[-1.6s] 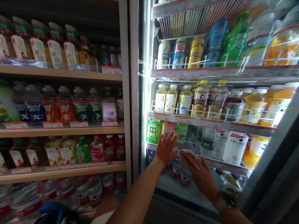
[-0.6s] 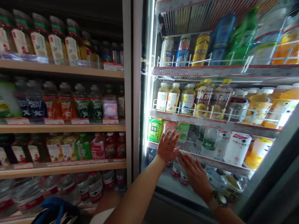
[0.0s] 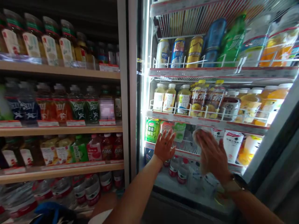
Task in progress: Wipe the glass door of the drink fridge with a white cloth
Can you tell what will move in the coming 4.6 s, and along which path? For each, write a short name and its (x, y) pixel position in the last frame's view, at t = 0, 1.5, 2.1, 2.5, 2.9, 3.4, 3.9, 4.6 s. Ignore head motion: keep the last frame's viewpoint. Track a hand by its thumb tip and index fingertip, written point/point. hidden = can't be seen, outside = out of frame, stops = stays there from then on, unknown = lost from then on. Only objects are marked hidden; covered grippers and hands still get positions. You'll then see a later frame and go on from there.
white cloth: (202, 149) (210, 146) (185, 155) (179, 159) (212, 147) (191, 155) (180, 164) (214, 158)
right hand: (204, 148)/(198, 135) (212, 143)/(212, 129) (186, 164)/(178, 153) (183, 171)/(173, 161) (216, 144)/(219, 129) (191, 158)/(187, 146) (180, 172)/(171, 163) (215, 152)/(224, 140)

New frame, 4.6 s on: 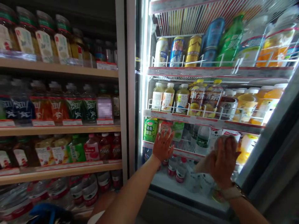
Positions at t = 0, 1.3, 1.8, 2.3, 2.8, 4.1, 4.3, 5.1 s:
white cloth: (211, 157) (235, 162) (197, 161) (174, 162) (196, 140) (191, 145) (191, 146) (184, 166)
right hand: (212, 151)/(221, 139) (240, 153)/(262, 142) (200, 155)/(204, 144) (179, 173)/(168, 164) (200, 133)/(201, 118) (195, 141)/(190, 129) (196, 138)/(195, 124) (182, 163)/(173, 155)

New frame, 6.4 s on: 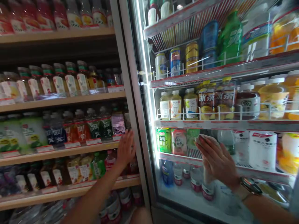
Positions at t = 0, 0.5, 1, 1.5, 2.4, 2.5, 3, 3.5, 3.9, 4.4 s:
white cloth: (208, 159) (208, 154) (208, 159) (210, 168) (201, 167) (200, 168) (203, 164) (189, 161) (192, 157) (195, 148)
left hand: (135, 143)/(134, 131) (111, 123)/(109, 113) (182, 147)/(182, 133) (189, 145)/(187, 132) (192, 148)/(187, 132) (192, 148)/(187, 132) (191, 147)/(187, 132) (188, 150)/(187, 136) (186, 146)/(189, 135) (198, 152)/(192, 138)
right hand: (203, 156)/(197, 144) (203, 155)/(196, 144) (204, 156)/(197, 145) (209, 167)/(197, 155) (198, 166)/(188, 155) (200, 170)/(188, 159) (203, 162)/(191, 149) (188, 156)/(189, 137) (202, 136)/(197, 123) (199, 136)/(195, 123)

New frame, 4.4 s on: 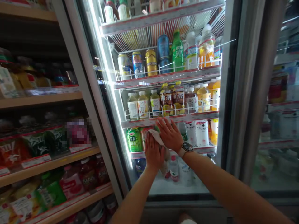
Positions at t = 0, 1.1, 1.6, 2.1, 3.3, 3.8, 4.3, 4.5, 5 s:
white cloth: (158, 143) (151, 134) (154, 150) (152, 129) (154, 137) (153, 141) (154, 142) (154, 153) (148, 133)
left hand: (161, 146)/(155, 135) (152, 137)/(149, 126) (156, 155)/(156, 146) (154, 133)/(152, 122) (155, 142)/(152, 132) (153, 148)/(152, 138) (156, 149)/(155, 139) (154, 158)/(155, 151) (150, 134)/(146, 123)
right hand: (160, 133)/(155, 122) (159, 135)/(156, 125) (159, 136)/(156, 125) (159, 135)/(156, 125) (159, 144)/(156, 133) stops

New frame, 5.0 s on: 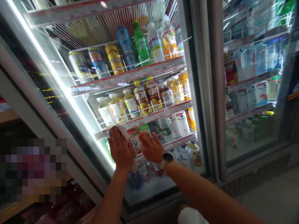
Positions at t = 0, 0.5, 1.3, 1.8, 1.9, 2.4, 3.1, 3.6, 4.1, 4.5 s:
white cloth: (126, 140) (131, 165) (109, 157) (121, 181) (114, 175) (97, 160) (122, 152) (138, 154) (137, 163) (127, 138)
left hand: (129, 140)/(121, 130) (134, 167)/(129, 161) (113, 153)/(95, 148) (124, 176)/(111, 175) (120, 171)/(104, 169) (105, 158)/(84, 155) (127, 154)/(118, 147) (143, 160)/(139, 151) (139, 168)/(142, 159) (132, 141)/(123, 131)

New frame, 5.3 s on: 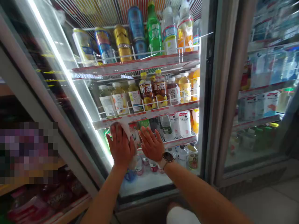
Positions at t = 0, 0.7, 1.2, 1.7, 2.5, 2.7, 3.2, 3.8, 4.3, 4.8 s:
white cloth: (125, 134) (132, 159) (130, 132) (139, 161) (136, 145) (137, 155) (126, 130) (124, 162) (112, 136) (110, 168)
left hand: (131, 139)/(124, 127) (136, 167)/(139, 158) (136, 138)/(129, 127) (141, 167)/(142, 157) (140, 152)/(136, 142) (139, 163)/(139, 153) (131, 134)/(124, 122) (130, 166)/(124, 159) (118, 137)/(107, 127) (118, 170)/(107, 166)

